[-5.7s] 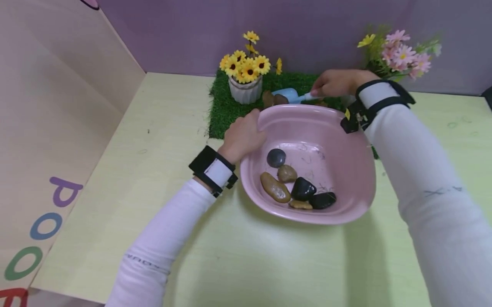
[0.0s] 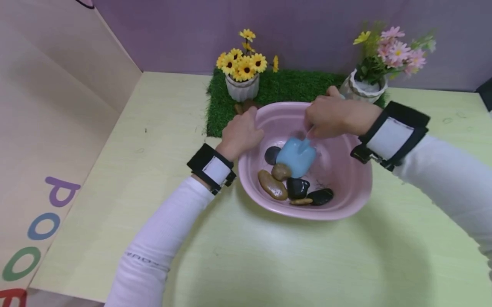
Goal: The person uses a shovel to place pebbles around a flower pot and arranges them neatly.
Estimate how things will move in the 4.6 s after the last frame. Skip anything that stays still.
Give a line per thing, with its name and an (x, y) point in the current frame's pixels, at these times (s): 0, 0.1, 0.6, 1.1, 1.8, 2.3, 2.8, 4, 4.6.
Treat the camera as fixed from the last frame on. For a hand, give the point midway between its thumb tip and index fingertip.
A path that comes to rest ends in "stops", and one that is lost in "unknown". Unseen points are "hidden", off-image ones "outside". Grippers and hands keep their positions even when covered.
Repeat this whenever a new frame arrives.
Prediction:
light blue toy shovel: (298, 155) (295, 157) (290, 161) (283, 167) (289, 172) (289, 170) (291, 168) (306, 133) hidden
long tan pebble: (272, 185) (272, 185) (271, 185) (273, 190) (276, 192) (272, 188) (272, 185) (284, 145) hidden
round light brown pebble: (281, 171) (281, 171) (279, 173) (274, 176) (280, 180) (278, 176) (280, 173) (293, 132) hidden
flat yellow-tan pebble: (301, 201) (303, 201) (306, 199) (306, 197) (311, 196) stops
black oval pebble: (321, 197) (321, 197) (321, 197) (321, 197) (327, 189) stops
right hand: (310, 137) (308, 139) (304, 144) (296, 148) (297, 160) (298, 161) (298, 159) (313, 122) unknown

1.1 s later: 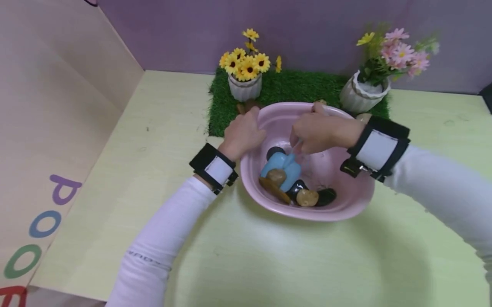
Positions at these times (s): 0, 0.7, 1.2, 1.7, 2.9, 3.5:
light blue toy shovel: (285, 167) (291, 172) (291, 171) (293, 169) (308, 134) hidden
long tan pebble: (274, 190) (277, 192) (274, 188) (274, 186) (287, 146) hidden
round light brown pebble: (276, 177) (281, 180) (280, 176) (282, 173) (296, 133) hidden
right hand: (298, 149) (299, 160) (300, 161) (300, 159) (316, 123) unknown

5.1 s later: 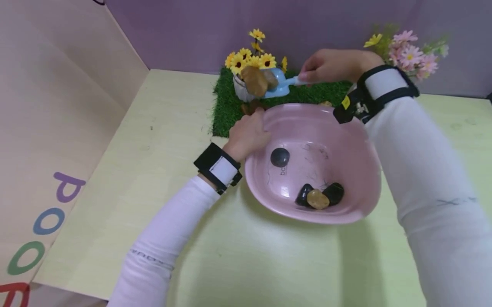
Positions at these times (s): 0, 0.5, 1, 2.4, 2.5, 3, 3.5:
light blue toy shovel: (281, 83) (273, 90) (266, 95) (271, 101) (272, 101) (279, 96) hidden
long tan pebble: (254, 81) (247, 89) (240, 93) (227, 117) stops
round light brown pebble: (270, 79) (261, 87) (254, 91) (261, 104) (263, 103) hidden hidden
right hand: (299, 80) (293, 88) (286, 92) (293, 97) (297, 97) (309, 85) unknown

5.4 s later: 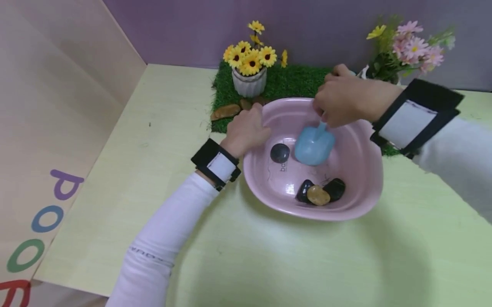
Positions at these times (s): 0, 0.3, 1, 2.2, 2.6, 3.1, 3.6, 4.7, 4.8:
light blue toy shovel: hidden (315, 143) (317, 148) (314, 175) (312, 172) (312, 158) (314, 141) (293, 155) (294, 159)
round dark grey pebble: (280, 153) (280, 153) (280, 153) (280, 153) (280, 153) (280, 153) (280, 153) (273, 169) (272, 170)
glossy black triangular pebble: (304, 191) (304, 191) (304, 191) (302, 193) (299, 188) (288, 168) (275, 170) (283, 186) (284, 187)
flat yellow-tan pebble: (318, 195) (318, 195) (318, 195) (328, 202) (318, 198) (305, 191) stops

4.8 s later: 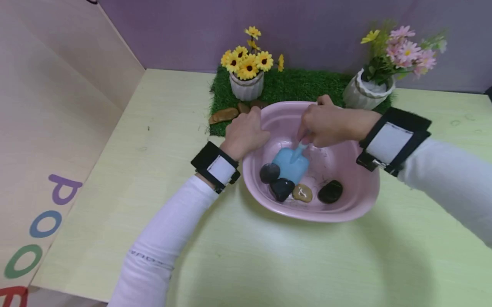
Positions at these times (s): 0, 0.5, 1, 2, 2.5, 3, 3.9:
light blue toy shovel: (292, 161) (293, 173) (296, 174) (306, 160) (309, 145) (311, 122) (312, 84)
round dark grey pebble: (270, 173) (269, 181) (274, 185) (280, 167) (283, 151) (283, 124) (285, 77)
glossy black triangular pebble: (282, 189) (287, 193) (294, 195) (301, 179) (304, 164) (302, 137) (296, 90)
right hand: (301, 144) (303, 155) (309, 158) (321, 144) (327, 131) (330, 110) (335, 78)

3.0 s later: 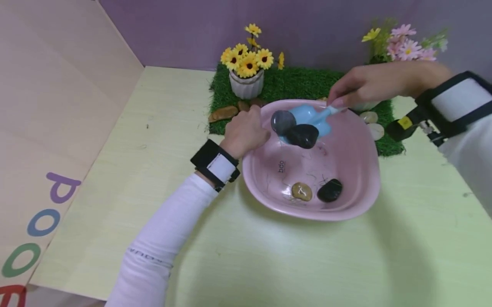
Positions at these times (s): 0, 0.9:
light blue toy shovel: (311, 120) (313, 83)
round dark grey pebble: (283, 122) (285, 75)
glossy black triangular pebble: (302, 136) (297, 88)
right hand: (331, 108) (335, 77)

